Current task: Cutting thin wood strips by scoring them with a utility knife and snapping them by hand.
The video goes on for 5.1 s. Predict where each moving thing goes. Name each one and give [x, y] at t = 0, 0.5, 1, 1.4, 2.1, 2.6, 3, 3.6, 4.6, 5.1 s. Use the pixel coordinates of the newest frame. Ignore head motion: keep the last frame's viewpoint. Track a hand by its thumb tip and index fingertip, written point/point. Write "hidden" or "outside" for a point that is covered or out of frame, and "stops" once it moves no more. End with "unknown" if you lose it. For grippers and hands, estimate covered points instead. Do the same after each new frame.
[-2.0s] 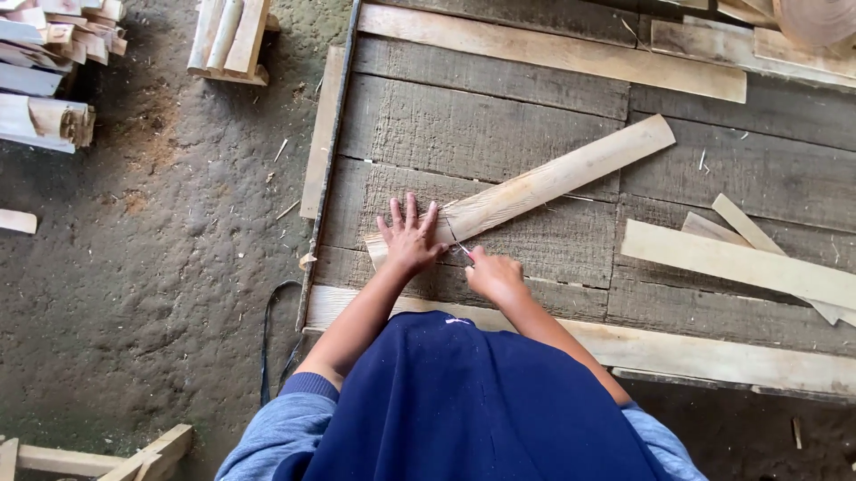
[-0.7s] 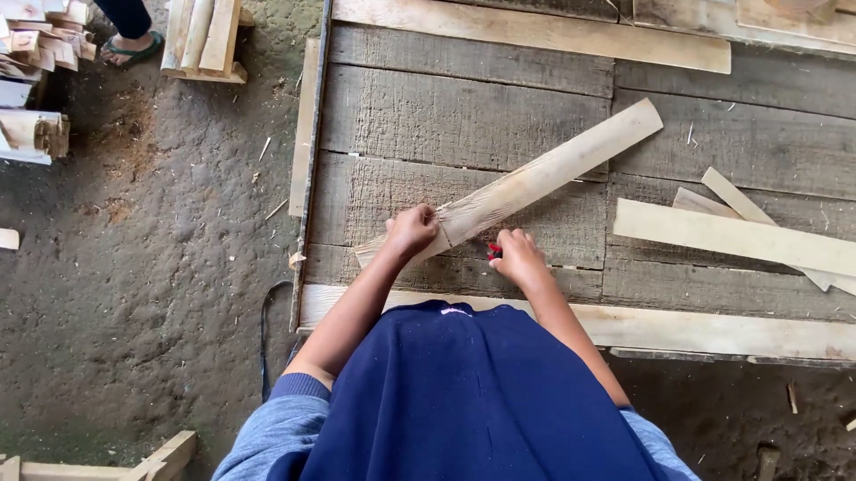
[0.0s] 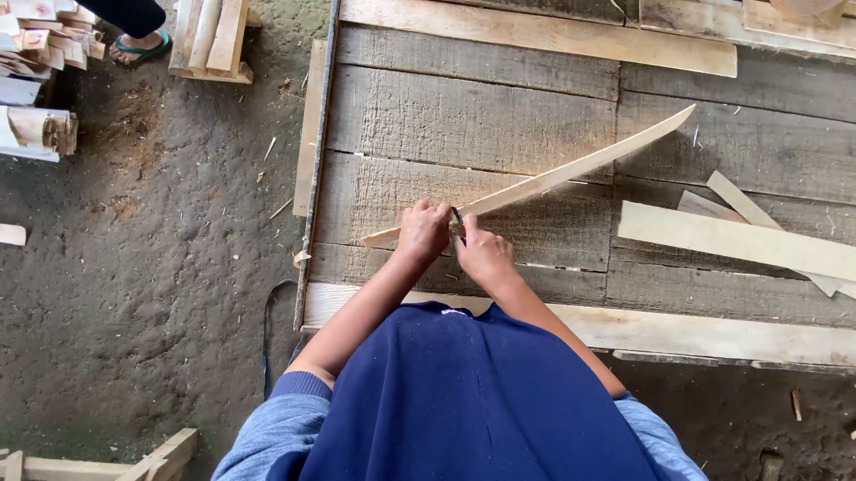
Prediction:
wide wood strip with rough brownish end: [535, 186] [540, 187] [540, 191] [533, 189] [570, 167] [579, 173] [505, 212] [429, 168] [414, 185] [421, 167]
short rectangular wood offcut: hidden hidden hidden hidden [473, 263] [466, 274] [501, 315] stops
red utility knife: [461, 231] [461, 237] [473, 259] [473, 263] [568, 270] [582, 311] stops
left hand: [447, 219]/[443, 218] [442, 223]/[446, 222] [445, 223]/[446, 225] [450, 228]/[449, 227] [492, 226]/[493, 211] [485, 223]/[479, 208] [396, 197]/[402, 180] [435, 246]/[426, 220] [420, 262]/[425, 230] [436, 255]/[425, 228]
right hand: [457, 239]/[465, 227] [467, 241]/[470, 230] [465, 239]/[470, 230] [460, 233]/[464, 225] [528, 258]/[527, 250] [468, 281]/[479, 247] [565, 216]/[561, 186] [458, 208]/[451, 191] [403, 229]/[415, 196] [439, 218]/[435, 197]

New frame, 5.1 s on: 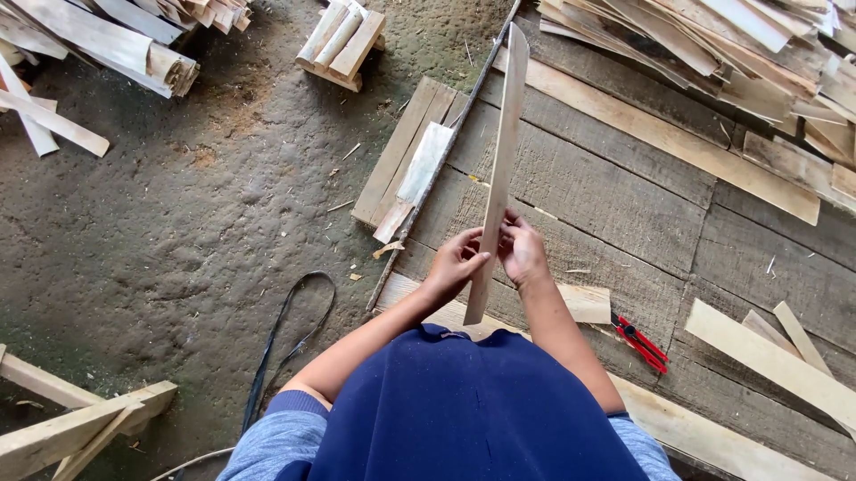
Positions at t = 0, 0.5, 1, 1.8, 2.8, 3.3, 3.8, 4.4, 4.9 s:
wide wood strip with rough brownish end: [502, 174] [498, 188] [494, 148] [497, 137] [477, 156] [478, 159] [477, 155] [457, 142] [457, 142]
short rectangular wood offcut: [578, 303] [578, 303] [578, 303] [578, 303] [578, 303] [578, 303] [578, 303] [578, 303] [640, 270]
red utility knife: [641, 343] [641, 343] [641, 343] [641, 343] [641, 343] [641, 343] [641, 343] [641, 343] [663, 314]
left hand: [490, 256]/[487, 229] [487, 244]/[494, 227] [473, 243]/[476, 203] [453, 210]/[449, 177] [460, 310]/[454, 283] [462, 303]/[459, 275] [445, 278]/[444, 251] [484, 279]/[484, 271] [539, 289]/[550, 257]
right hand: [501, 225]/[503, 205] [500, 227]/[498, 209] [519, 218]/[518, 195] [436, 269]/[443, 250] [460, 221]/[482, 195] [455, 224]/[482, 195] [457, 221]/[481, 191] [499, 247]/[505, 225] [612, 324]/[619, 303]

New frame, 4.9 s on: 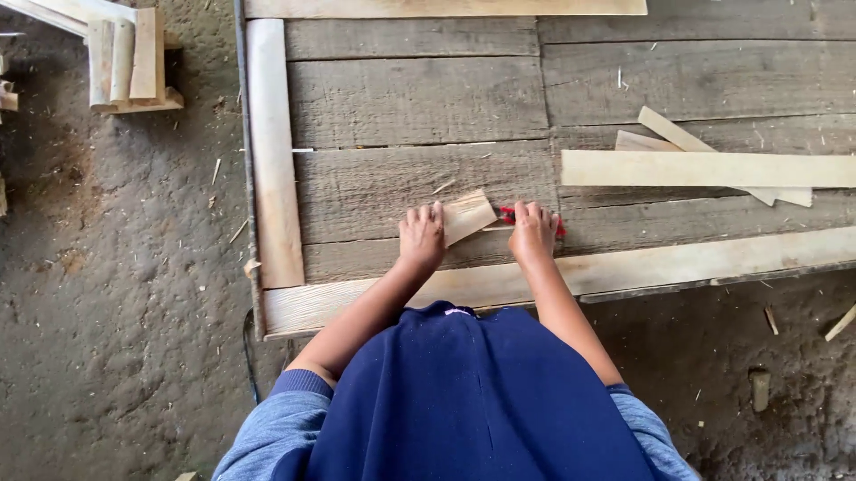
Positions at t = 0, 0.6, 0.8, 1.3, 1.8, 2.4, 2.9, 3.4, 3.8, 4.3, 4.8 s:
short rectangular wood offcut: [461, 218] [398, 232] [392, 250] [491, 217] [691, 214] [839, 175] outside stops
red utility knife: [531, 220] [431, 202] [436, 205] [527, 221] [717, 217] [828, 200] [809, 177] [855, 173] [840, 182] [854, 171] [839, 138]
long pale smooth wood strip: [716, 170] [716, 170] [716, 170] [716, 170] [716, 170] [716, 170] [716, 170] [716, 170] [716, 170] [716, 170] [656, 146]
left hand: [442, 239]/[435, 205] [382, 249]/[367, 236] [376, 260]/[363, 243] [455, 235]/[444, 212] [593, 234]/[580, 225] [693, 221]/[680, 216] [706, 231]/[703, 228] [735, 219]/[731, 215] [726, 217]/[728, 204] [735, 212]/[733, 198] [735, 196]/[734, 185]
right hand: [522, 230]/[519, 207] [426, 204]/[415, 189] [424, 202]/[419, 193] [483, 207]/[487, 203] [625, 221]/[623, 211] [714, 228]/[711, 188] [718, 205]/[719, 184] [769, 196]/[766, 183] [756, 206]/[753, 195] [763, 200]/[758, 183] [750, 168]/[740, 128]

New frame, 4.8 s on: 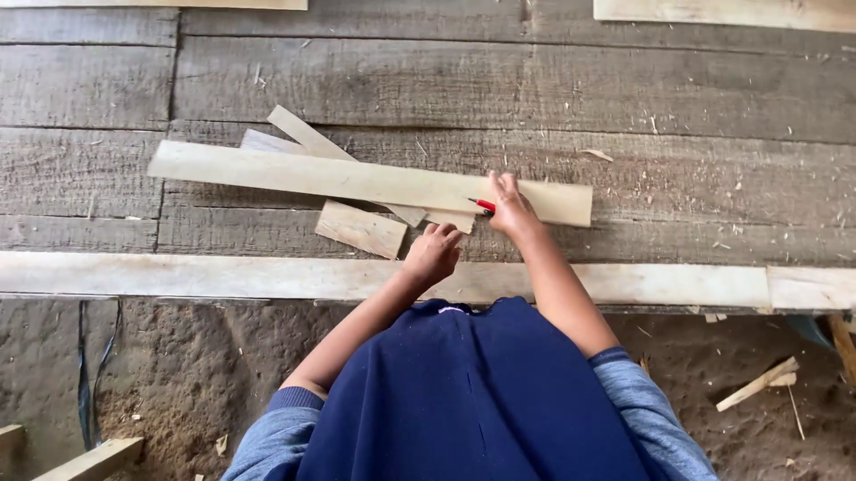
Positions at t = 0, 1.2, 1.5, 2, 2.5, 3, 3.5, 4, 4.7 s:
red utility knife: [491, 208] [364, 160] [359, 161] [386, 150] [332, 144] [380, 128] [318, 204] [309, 195] [288, 210]
long pale smooth wood strip: [370, 183] [305, 129] [295, 135] [347, 113] [325, 116] [355, 98] [392, 84] [392, 84] [403, 95]
narrow wood strip: [345, 164] [345, 164] [345, 164] [345, 164] [345, 164] [345, 164] [175, 147] [171, 142] [180, 149]
left hand: [455, 253]/[458, 240] [336, 190]/[336, 150] [322, 191]/[313, 151] [296, 183]/[291, 138] [275, 169]/[263, 131] [259, 168]/[253, 117] [271, 163]/[266, 130] [264, 162]/[265, 146] [256, 139]/[266, 123]
right hand: [497, 221]/[493, 172] [357, 170]/[364, 130] [358, 171]/[354, 128] [383, 156]/[380, 127] [338, 159]/[330, 117] [381, 141]/[374, 108] [295, 208]/[299, 176] [293, 192]/[291, 173] [281, 221]/[290, 206]

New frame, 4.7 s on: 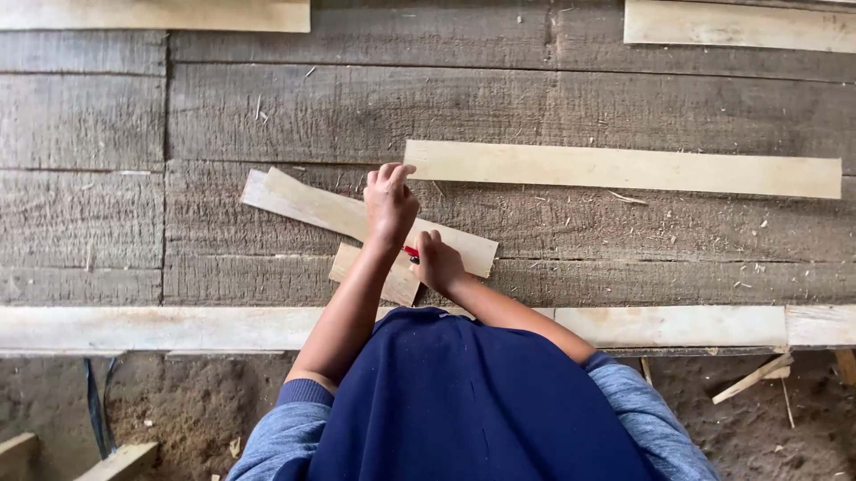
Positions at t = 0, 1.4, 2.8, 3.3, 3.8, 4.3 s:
red utility knife: [420, 255] [467, 233] [491, 220] [467, 184] [468, 190] [468, 209]
long pale smooth wood strip: [623, 170] [619, 129] [620, 130] [609, 128] stops
narrow wood strip: [352, 211] [457, 148] [445, 161] stops
left hand: [401, 188]/[413, 172] [410, 158]/[396, 139] [447, 201]/[443, 157] stops
right hand: [414, 267]/[422, 251] [449, 232]/[473, 194] [469, 211]/[485, 204] [451, 166]/[465, 163] [448, 163]/[461, 160] [452, 185]/[467, 178]

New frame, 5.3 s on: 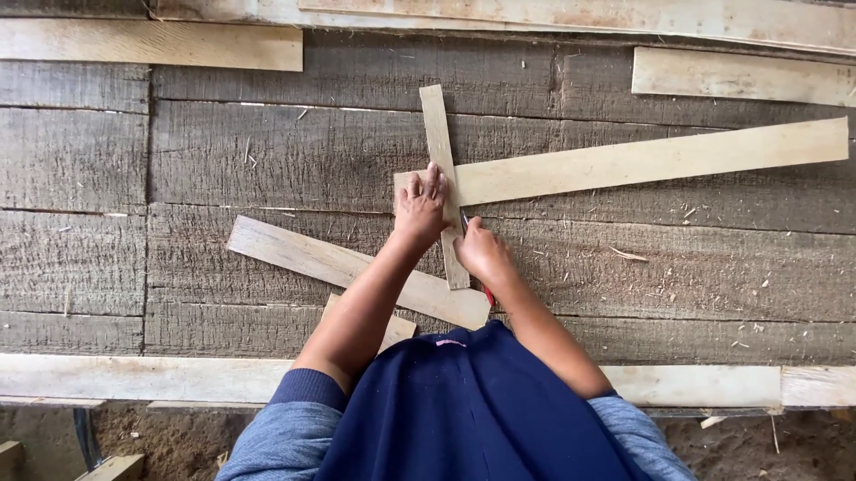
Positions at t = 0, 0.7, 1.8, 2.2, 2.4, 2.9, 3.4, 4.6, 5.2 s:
red utility knife: [477, 261] [470, 225] [475, 237] [477, 256] [477, 260] [467, 207] [472, 225] [469, 261] [464, 273]
narrow wood strip: [445, 187] [447, 188] [447, 185] [446, 188] [446, 189] [447, 190] [447, 189] [446, 185] [435, 211]
left hand: [446, 227]/[442, 178] [442, 226]/[443, 179] [443, 219]/[443, 177] [449, 225]/[444, 177] [449, 227]/[443, 179] [446, 228]/[442, 180] [443, 226]/[443, 180] [434, 208]/[435, 170] [424, 186]/[423, 174]
right hand: [458, 237]/[477, 223] [451, 195]/[465, 190] [460, 211]/[472, 205] [461, 236]/[474, 224] [462, 239]/[476, 228] [451, 192]/[465, 187] [455, 196]/[467, 190] [438, 257]/[463, 238] [439, 292]/[460, 262]

